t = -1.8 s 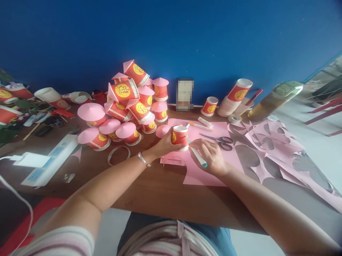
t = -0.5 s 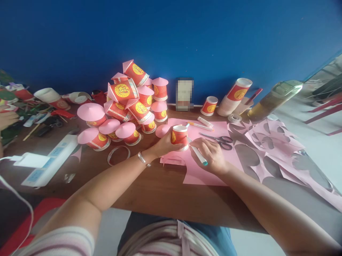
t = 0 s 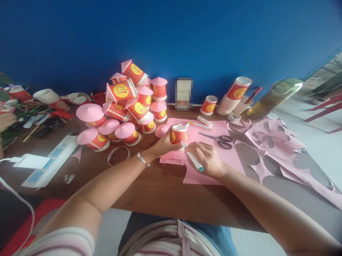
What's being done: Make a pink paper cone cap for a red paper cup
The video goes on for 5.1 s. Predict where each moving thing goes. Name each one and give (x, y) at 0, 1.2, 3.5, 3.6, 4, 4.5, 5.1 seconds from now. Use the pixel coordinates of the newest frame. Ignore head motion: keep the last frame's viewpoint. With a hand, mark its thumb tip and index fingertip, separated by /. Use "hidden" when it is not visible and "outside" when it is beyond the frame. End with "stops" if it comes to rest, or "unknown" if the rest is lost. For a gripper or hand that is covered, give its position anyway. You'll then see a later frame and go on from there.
white craft knife with teal end: (193, 159) (195, 162) (193, 160) (192, 160) (195, 158) (193, 162) (203, 156)

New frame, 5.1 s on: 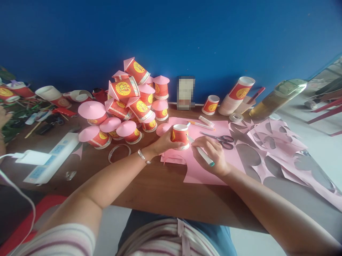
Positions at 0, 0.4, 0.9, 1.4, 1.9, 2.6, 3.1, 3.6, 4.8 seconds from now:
white craft knife with teal end: (205, 155) (203, 153) (201, 153) (201, 155) (199, 156) (200, 156) (196, 158) (197, 157) (194, 159)
right hand: (195, 147)/(192, 147) (195, 146)/(192, 146) (194, 147)/(190, 146) (194, 147)/(190, 148) (193, 148)/(188, 147) (194, 149)/(190, 150) (191, 151)/(185, 149) stops

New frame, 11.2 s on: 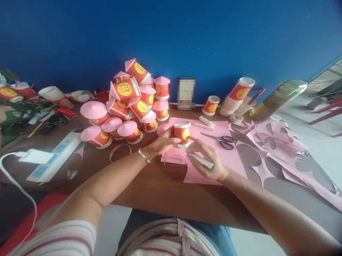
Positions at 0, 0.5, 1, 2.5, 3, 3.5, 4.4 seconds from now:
white craft knife with teal end: (202, 160) (201, 160) (197, 163) (192, 157) (197, 156) (200, 153) (199, 160)
left hand: (184, 140)/(188, 127) (185, 138)/(185, 126) (187, 140)/(185, 135) (191, 147)/(187, 138) (189, 145)/(185, 138) stops
right hand: (190, 156)/(187, 155) (189, 156)/(187, 155) (187, 160)/(184, 159) (191, 149)/(182, 150) (195, 147)/(186, 146) (196, 146)/(189, 145) (193, 151)/(188, 154)

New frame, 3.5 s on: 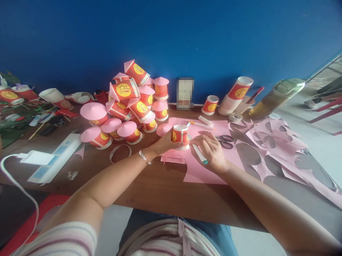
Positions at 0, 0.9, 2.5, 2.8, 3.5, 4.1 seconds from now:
white craft knife with teal end: (199, 152) (198, 159) (189, 160) (189, 160) (191, 160) (195, 157)
right hand: (195, 145)/(188, 145) (192, 150)/(188, 153) (187, 152)/(183, 156) (187, 152)/(183, 155) (188, 152)/(184, 155) (191, 150)/(188, 151)

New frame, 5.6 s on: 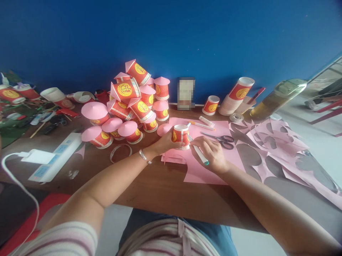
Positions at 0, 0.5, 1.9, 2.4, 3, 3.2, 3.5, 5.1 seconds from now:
white craft knife with teal end: (199, 153) (195, 156) (194, 158) (198, 155) (197, 160) (196, 160) (197, 156) (194, 158)
right hand: (196, 146)/(191, 146) (192, 149)/(187, 150) (190, 151)/(187, 152) (194, 148)/(190, 149) (191, 152)/(188, 153) (191, 152)/(187, 152) (194, 148)/(188, 148) (190, 150)/(186, 152)

